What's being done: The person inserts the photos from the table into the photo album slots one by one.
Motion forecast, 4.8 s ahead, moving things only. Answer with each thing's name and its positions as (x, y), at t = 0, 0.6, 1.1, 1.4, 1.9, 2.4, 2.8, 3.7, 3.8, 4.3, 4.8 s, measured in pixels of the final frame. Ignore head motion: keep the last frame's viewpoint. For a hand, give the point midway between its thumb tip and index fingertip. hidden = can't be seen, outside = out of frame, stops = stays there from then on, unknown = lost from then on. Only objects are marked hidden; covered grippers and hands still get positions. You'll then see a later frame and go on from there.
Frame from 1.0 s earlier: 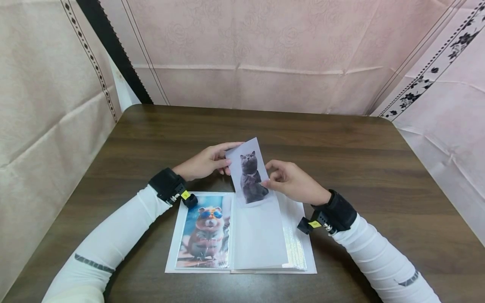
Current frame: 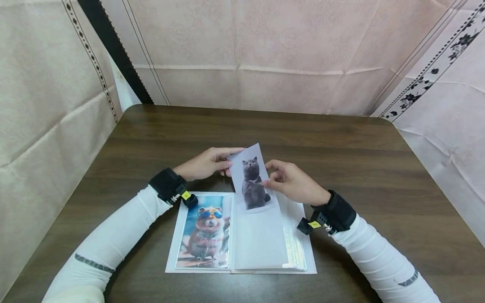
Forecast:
gray cat photo: (252, 179) (253, 181) (255, 183) (255, 183) (256, 185) (256, 187) (257, 190) (258, 195) (259, 195) stops
left hand: (237, 157) (238, 158) (240, 160) (241, 160) (241, 161) (242, 163) (243, 166) (245, 168) stops

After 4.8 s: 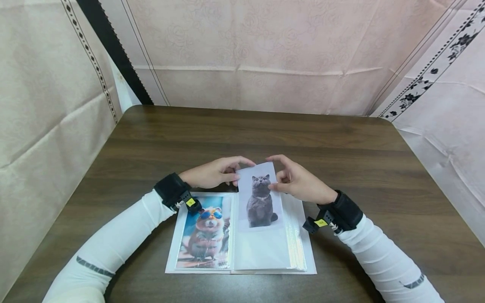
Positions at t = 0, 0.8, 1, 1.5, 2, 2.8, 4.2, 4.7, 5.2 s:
gray cat photo: (260, 199) (262, 204) (262, 205) (262, 211) (261, 213) (261, 219) (262, 227) stops
left hand: (246, 171) (247, 176) (247, 176) (247, 179) (247, 181) (248, 185) (247, 191) (235, 185) (217, 192)
right hand: (268, 174) (267, 178) (267, 179) (266, 181) (266, 183) (268, 185) (266, 190) (267, 190) (265, 194)

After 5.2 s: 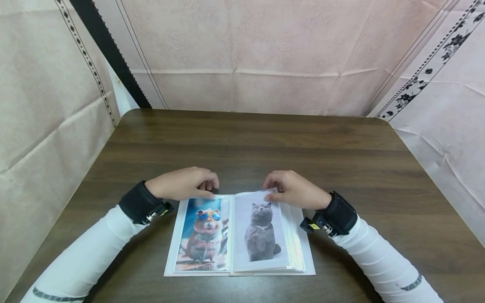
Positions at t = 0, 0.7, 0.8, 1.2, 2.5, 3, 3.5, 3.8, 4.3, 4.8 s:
white photo album: (239, 235) (239, 235) (239, 235) (239, 235) (259, 233) (266, 234) stops
left hand: (215, 194) (199, 199) (199, 200) (199, 200) (227, 180) (238, 189) (243, 197) (247, 199) stops
right hand: (263, 195) (260, 207) (261, 208) (262, 209) (261, 209) (261, 209) (263, 193) (270, 180) (270, 189) (270, 192)

